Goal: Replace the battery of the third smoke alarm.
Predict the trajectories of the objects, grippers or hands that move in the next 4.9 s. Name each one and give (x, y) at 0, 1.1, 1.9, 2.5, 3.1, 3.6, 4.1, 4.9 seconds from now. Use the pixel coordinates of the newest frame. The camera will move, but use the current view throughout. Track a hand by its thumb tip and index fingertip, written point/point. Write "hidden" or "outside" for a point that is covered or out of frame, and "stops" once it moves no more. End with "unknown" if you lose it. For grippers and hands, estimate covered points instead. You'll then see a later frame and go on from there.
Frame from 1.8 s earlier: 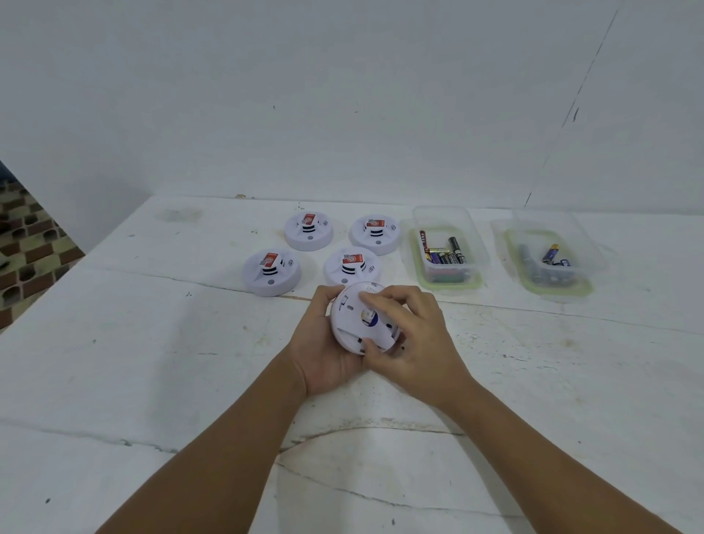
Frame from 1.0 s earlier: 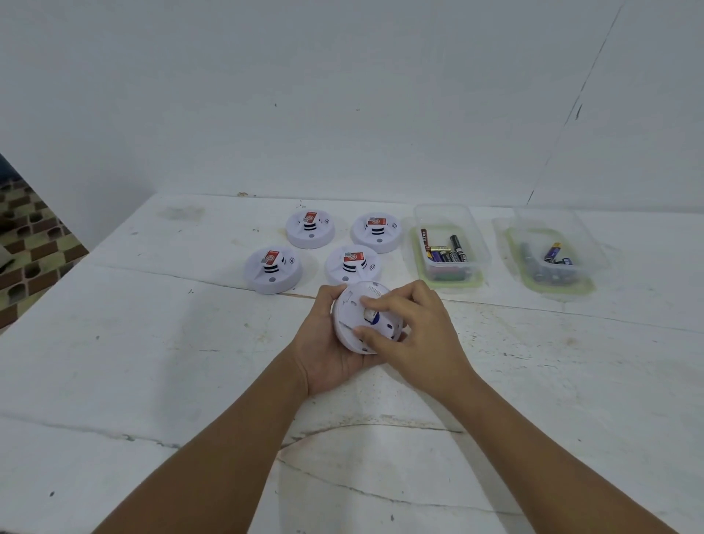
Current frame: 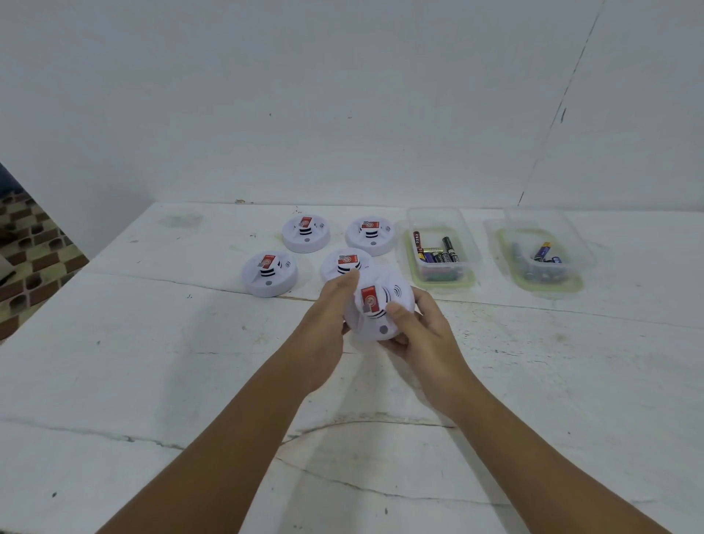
white round smoke alarm: (378, 303) (370, 316) stops
left hand: (353, 274)/(368, 273) (340, 304)/(352, 289) stops
right hand: (389, 305)/(385, 291) (368, 347)/(385, 295) stops

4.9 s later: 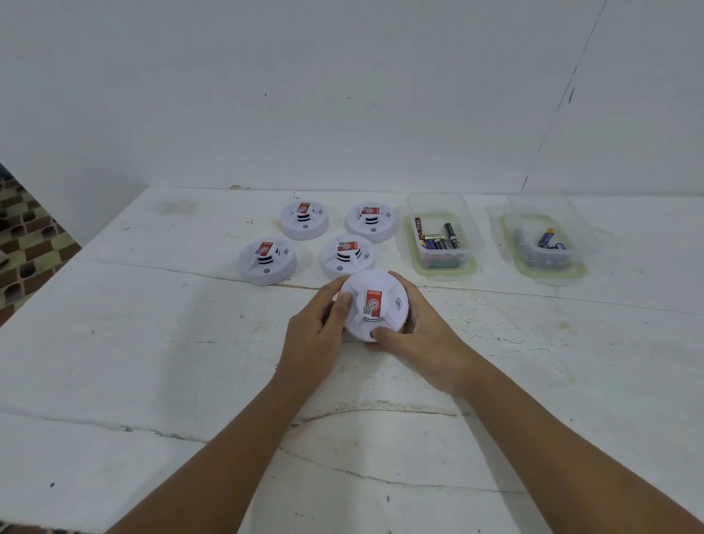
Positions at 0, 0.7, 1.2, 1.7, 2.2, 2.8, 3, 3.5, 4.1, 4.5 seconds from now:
right hand: (373, 335)/(381, 279) (375, 335)/(381, 278) (373, 336)/(378, 279) (373, 336)/(376, 279) (373, 336)/(379, 279) (372, 337)/(377, 280) (372, 337)/(377, 279) (398, 304)/(380, 277) stops

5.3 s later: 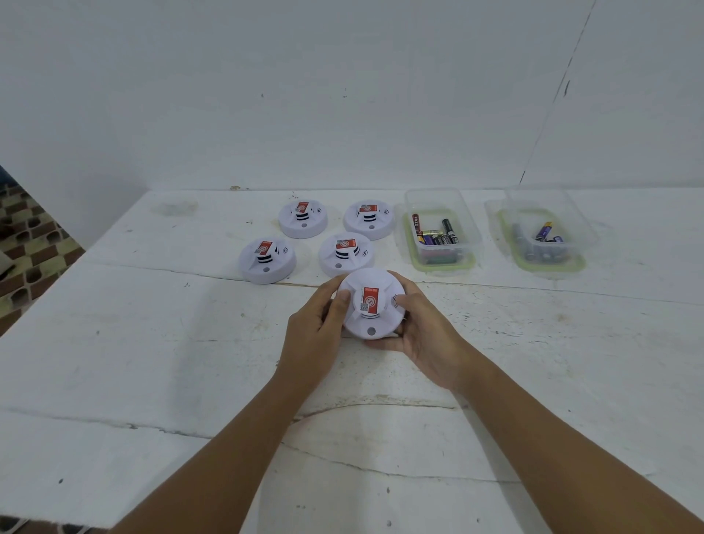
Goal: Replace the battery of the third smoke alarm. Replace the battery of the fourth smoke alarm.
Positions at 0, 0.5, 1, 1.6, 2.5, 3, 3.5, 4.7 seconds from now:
white round smoke alarm: (371, 303) (371, 303) (371, 304) (371, 303) (216, 218) (236, 221) stops
white round smoke alarm: (303, 217) (303, 217) (303, 217) (303, 217) (303, 217) (286, 216) (294, 220) (341, 283)
left hand: (342, 290)/(353, 276) (343, 290)/(354, 275) (342, 291)/(353, 276) (342, 290)/(353, 276) (196, 213)/(201, 212) (215, 212)/(217, 216) (205, 212)/(202, 214) (331, 267)/(327, 280)
right hand: (391, 298)/(377, 275) (391, 298)/(377, 275) (391, 299)/(376, 276) (385, 298)/(377, 273) (223, 233)/(245, 200) (286, 212)/(283, 203) (296, 237)/(281, 201) (367, 254)/(344, 265)

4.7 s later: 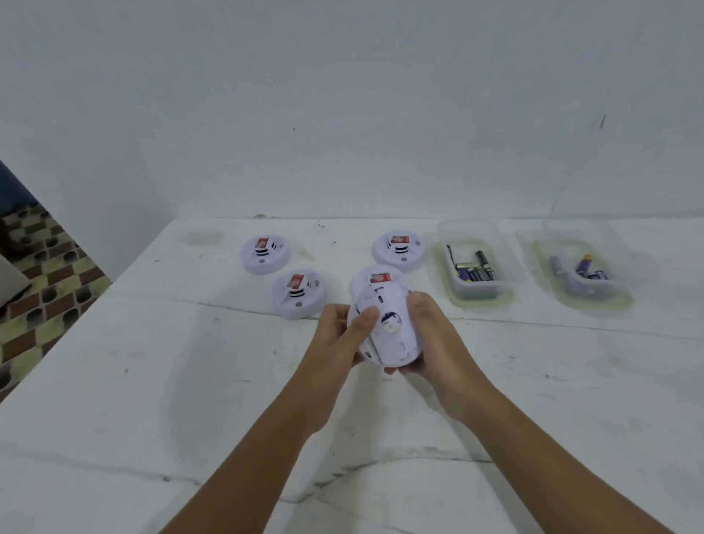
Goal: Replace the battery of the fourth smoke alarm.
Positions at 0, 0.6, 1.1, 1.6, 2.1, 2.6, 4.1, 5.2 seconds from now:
white round smoke alarm: (385, 325) (412, 342) (412, 341) (412, 351) (406, 346) (400, 344) (404, 346) (411, 349)
white plastic mounting plate: (391, 323) (417, 341) (429, 339) (427, 349) (453, 330) (459, 349) (496, 369) (496, 369)
left hand: (377, 310)/(367, 320) (390, 310)/(418, 306) (405, 309)/(416, 312) (415, 314)/(426, 305) (391, 309)/(419, 308) (385, 302)/(413, 301) (393, 309)/(417, 308) (396, 308)/(428, 313)
right hand: (412, 294)/(384, 303) (427, 332)/(432, 312) (419, 340)/(435, 319) (408, 354)/(431, 327) (431, 340)/(451, 312) (443, 354)/(457, 324) (394, 342)/(418, 328) (400, 336)/(429, 333)

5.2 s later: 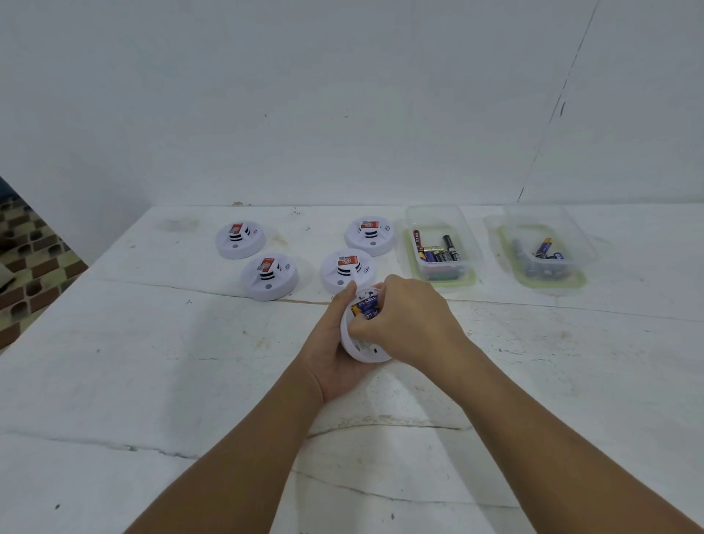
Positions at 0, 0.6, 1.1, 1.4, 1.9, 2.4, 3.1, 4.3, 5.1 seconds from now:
right hand: (358, 312)/(386, 309) (359, 311)/(387, 315) (358, 310)/(382, 309) (358, 310)/(383, 311) (354, 313)/(378, 309) (372, 301)/(388, 302) (370, 303)/(378, 301) (361, 305)/(377, 316) (358, 311)/(353, 294)

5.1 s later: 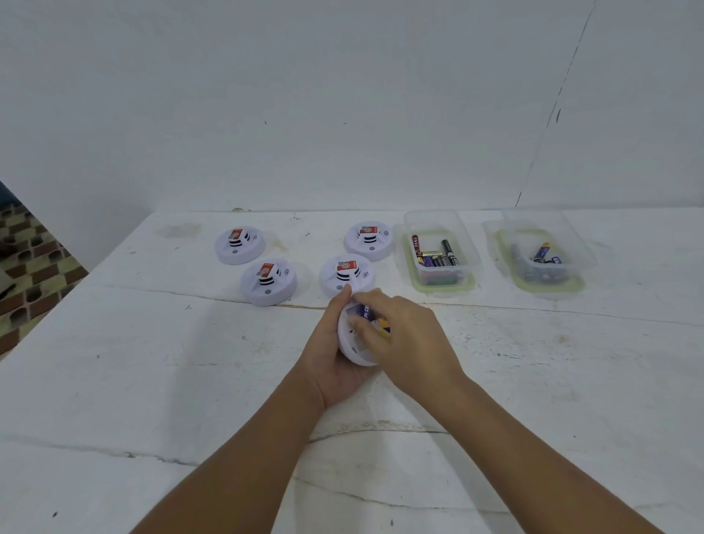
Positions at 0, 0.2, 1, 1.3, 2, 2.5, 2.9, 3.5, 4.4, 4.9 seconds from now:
white round smoke alarm: (365, 330) (368, 330) (464, 268) (485, 258) (465, 257) (418, 259) (396, 252) (392, 256) (381, 268) (351, 326)
pair of blue and yellow batteries: (374, 318) (379, 317) (526, 258) (552, 236) hidden hidden (552, 258) stops
blue and yellow battery: hidden hidden hidden hidden hidden hidden (433, 258) (429, 242) (423, 209) (394, 286)
left hand: (356, 290)/(384, 300) (354, 290)/(384, 297) (458, 228)/(476, 237) (481, 217)/(495, 227) (455, 220)/(482, 228) (403, 223)/(429, 227) (382, 216)/(403, 221) (380, 219)/(391, 221) (367, 229)/(392, 234) (321, 319)/(340, 314)
right hand: (356, 316)/(352, 299) (378, 319)/(365, 291) (521, 256)/(521, 241) (555, 239)/(550, 223) (536, 249)/(539, 210) (518, 229)/(518, 206) (464, 238)/(450, 236) (421, 257)/(421, 260) (421, 203)/(429, 199) (406, 292)/(403, 313)

